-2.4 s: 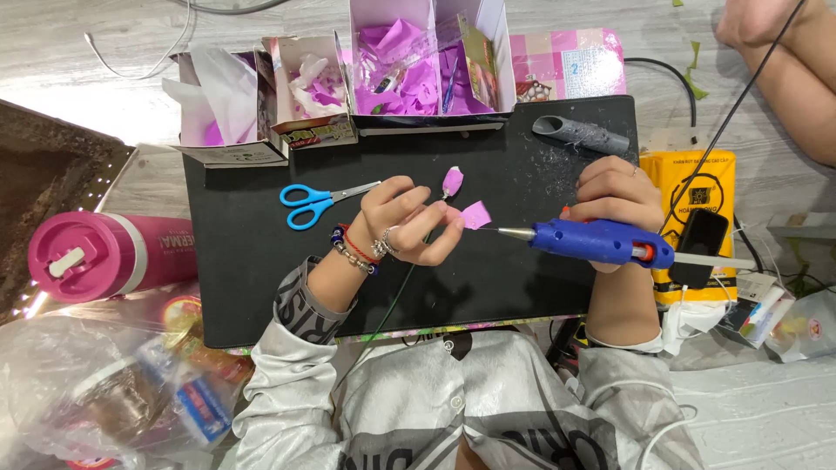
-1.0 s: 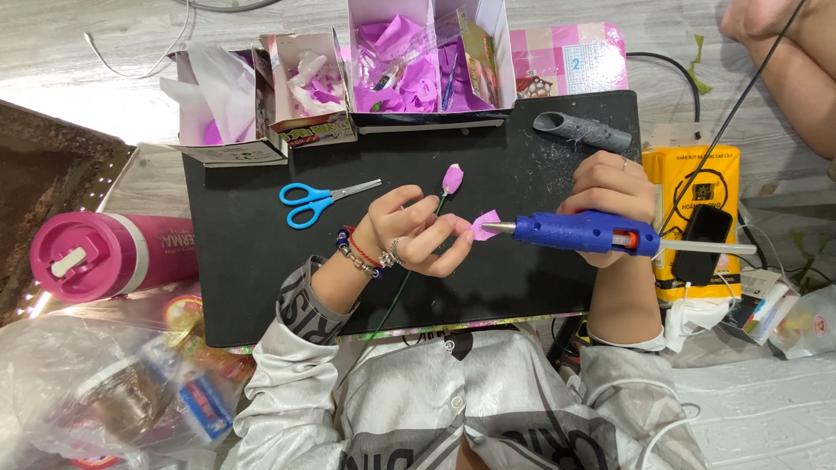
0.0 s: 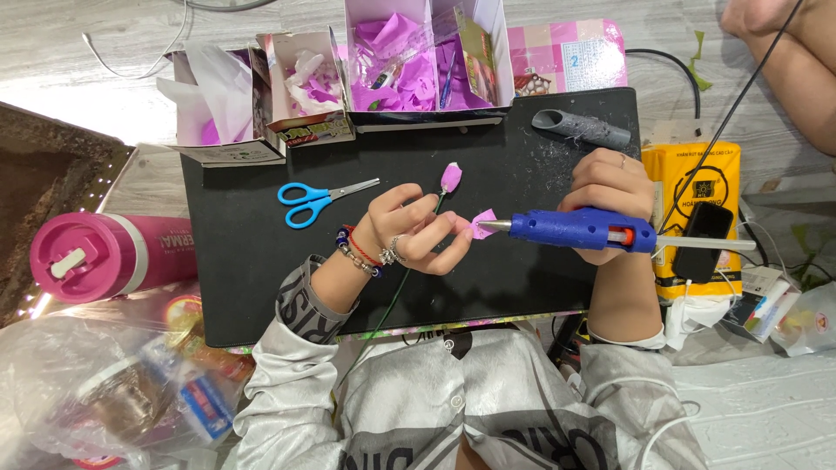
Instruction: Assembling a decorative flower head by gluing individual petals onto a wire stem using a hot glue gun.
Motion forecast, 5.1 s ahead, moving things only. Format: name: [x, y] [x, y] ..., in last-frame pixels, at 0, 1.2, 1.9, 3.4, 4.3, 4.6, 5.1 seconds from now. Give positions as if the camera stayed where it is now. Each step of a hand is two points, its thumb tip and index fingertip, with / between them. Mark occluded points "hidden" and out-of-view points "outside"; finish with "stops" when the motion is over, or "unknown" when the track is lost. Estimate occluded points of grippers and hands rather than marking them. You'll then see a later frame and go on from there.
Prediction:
blue hot glue gun: [580, 230] [634, 167] [597, 139] [587, 152] stops
pink flower bud on green wire stem: [451, 179] [453, 180] hidden [422, 187] [438, 181] [443, 188] [438, 175]
pink paper petal: [482, 225] [489, 217] [492, 188] [525, 226] [506, 225] [457, 206] [432, 196]
left hand: [470, 216]/[471, 236] [458, 196]/[472, 221] [460, 170]/[472, 190] [492, 226]/[497, 226] [474, 233]/[477, 232] [439, 221]/[441, 218] [418, 199]/[430, 201]
right hand: [578, 242]/[560, 216] [600, 156]/[630, 147] [600, 178]/[630, 148] [596, 258]/[585, 266] [574, 151]/[539, 217] [582, 149]/[565, 193] [495, 206]/[483, 168]

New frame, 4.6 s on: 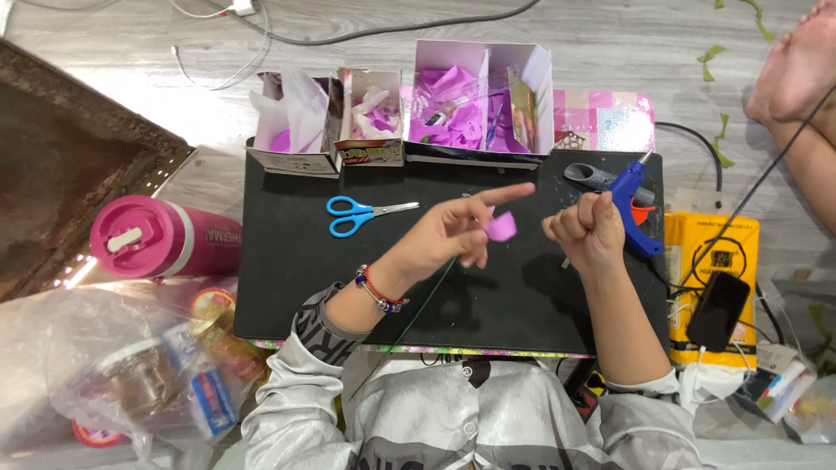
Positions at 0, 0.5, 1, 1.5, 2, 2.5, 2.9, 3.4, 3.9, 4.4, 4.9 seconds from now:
pink paper petal: [500, 227] [478, 216] [509, 241] [517, 238] [518, 239] [514, 236] [520, 288] stops
left hand: [487, 236]/[488, 234] [469, 215]/[479, 219] [494, 248]/[496, 244] [501, 236]/[502, 237] [501, 243]/[499, 242] [502, 238]/[499, 236] [517, 256]/[519, 253] [528, 276]/[512, 275] [519, 293]/[510, 295] [514, 282]/[508, 286] [524, 280]/[516, 285]
right hand: [617, 191]/[596, 230] [529, 234]/[522, 199] [501, 222]/[496, 209] [599, 204]/[577, 219] [687, 182]/[702, 157] [710, 169]/[803, 133] [535, 213]/[515, 214] [539, 222]/[524, 217] [492, 263]/[490, 259] [493, 252]/[497, 250] [554, 212]/[558, 212]

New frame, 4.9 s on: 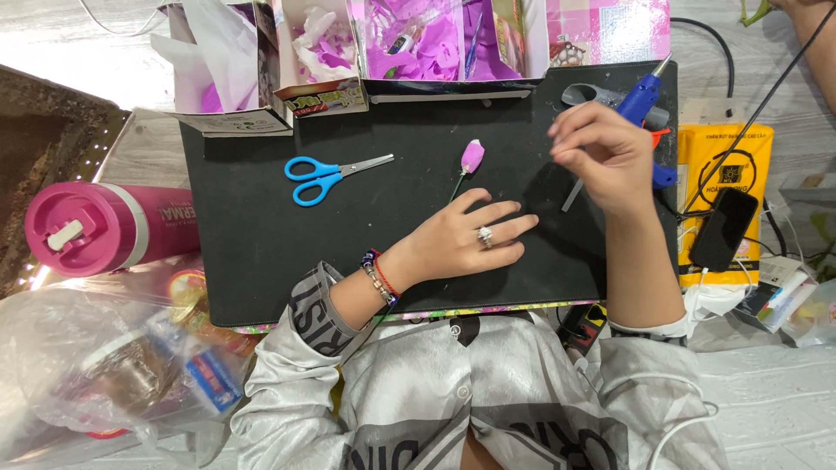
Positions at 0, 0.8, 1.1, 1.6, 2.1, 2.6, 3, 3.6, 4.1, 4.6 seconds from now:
pink paper petal: [517, 245] [519, 239] [513, 228] [498, 185] [500, 180] [504, 155] [504, 149] [500, 144] [491, 165] [488, 165]
left hand: [521, 240]/[511, 246] [496, 226]/[502, 239] [495, 213]/[495, 226] [478, 186]/[473, 177] [483, 173]/[480, 173] [473, 165]/[461, 141] [471, 174]/[470, 146] [474, 174]/[474, 139] [463, 172]/[468, 129] [466, 177]/[468, 128]
right hand: [552, 155]/[556, 154] [830, 53]/[815, 63] [738, 75]/[742, 79] [738, 91]/[749, 73] [505, 181]/[508, 167] [511, 151]/[513, 153] [514, 147]/[517, 153] [510, 149]/[507, 161] [493, 170]/[493, 165] [490, 170]/[491, 162]

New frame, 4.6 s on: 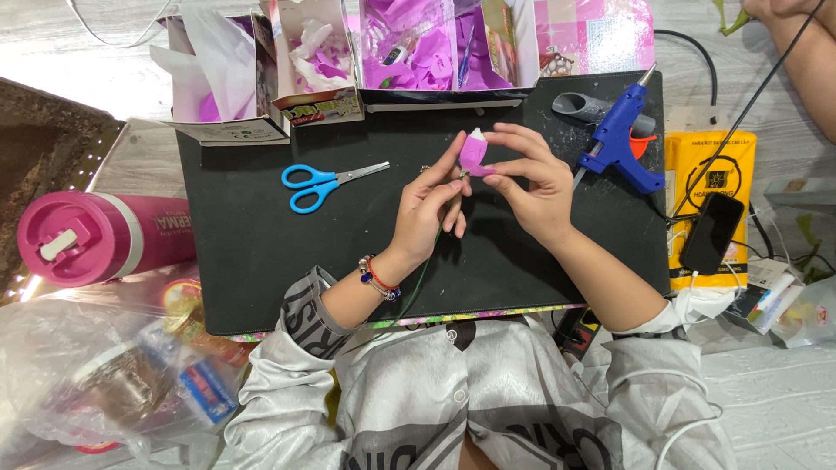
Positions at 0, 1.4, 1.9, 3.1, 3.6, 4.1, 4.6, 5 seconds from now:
pink flower bud on green wire stem: [472, 151] [470, 158] [472, 154] [477, 162] [476, 162] [481, 167] [483, 171] [494, 178]
left hand: [458, 181]/[460, 133] [456, 173]/[457, 140] [456, 167]/[460, 136] [459, 172]/[467, 141] [458, 173]/[466, 141] [465, 180]/[474, 148] [467, 183]/[476, 151] [479, 194]/[487, 163]
right hand: [481, 174]/[482, 166] [472, 176]/[477, 174] [475, 173]/[480, 175] [471, 180]/[482, 179] [463, 201]/[497, 153] [472, 189]/[486, 156] [480, 205]/[489, 158] [487, 203]/[507, 169]

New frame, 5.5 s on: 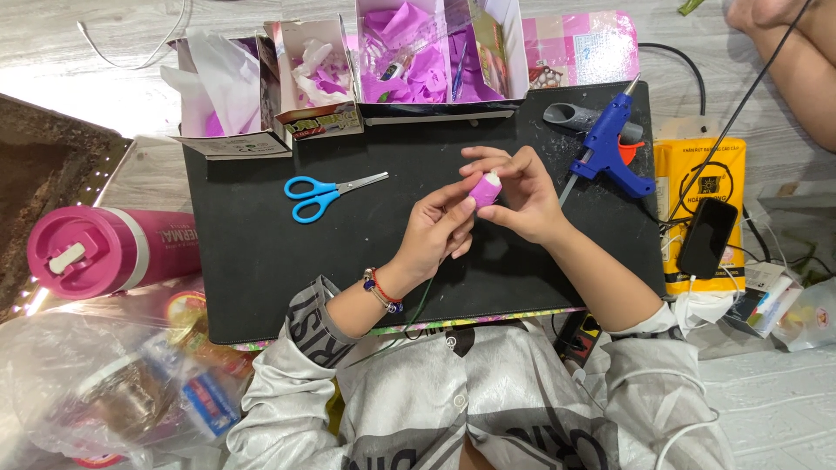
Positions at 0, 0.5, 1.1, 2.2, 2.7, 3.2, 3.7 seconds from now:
pink flower bud on green wire stem: [485, 191] [483, 191] [473, 187] [484, 183] [480, 184] [473, 178] [459, 188]
left hand: [468, 202]/[480, 177] [464, 197]/[480, 175] [468, 196]/[469, 181] [467, 202]/[466, 170] [467, 205]/[465, 177] [466, 201]/[460, 169] [449, 200]/[453, 180]
right hand: [477, 216]/[500, 183] [475, 212]/[496, 182] [471, 207]/[485, 181] [494, 207]/[499, 161] [490, 207]/[492, 161] [485, 197]/[487, 164] [466, 206]/[468, 166]

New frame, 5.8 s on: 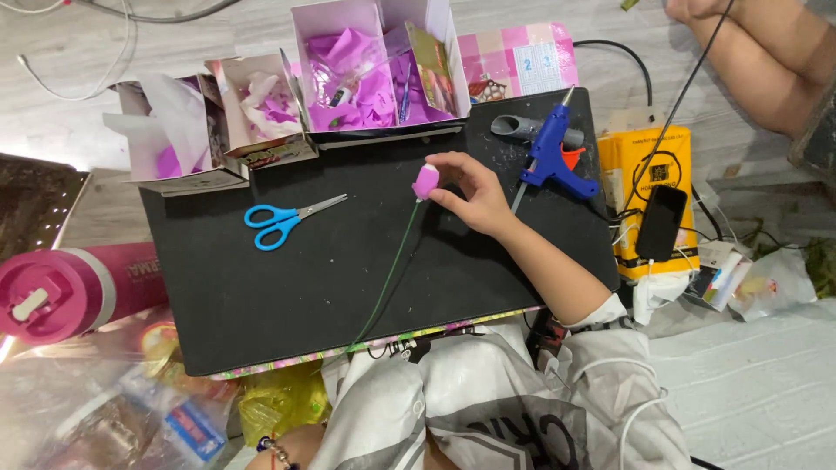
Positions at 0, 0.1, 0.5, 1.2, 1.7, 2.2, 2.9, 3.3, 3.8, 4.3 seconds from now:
right hand: [428, 195]/[427, 161] [431, 201]/[427, 165] [427, 199]/[428, 158] [422, 194]/[428, 193] [421, 195]/[427, 195] [422, 199]/[428, 198] [419, 210]/[437, 187] [417, 212]/[421, 172] stops

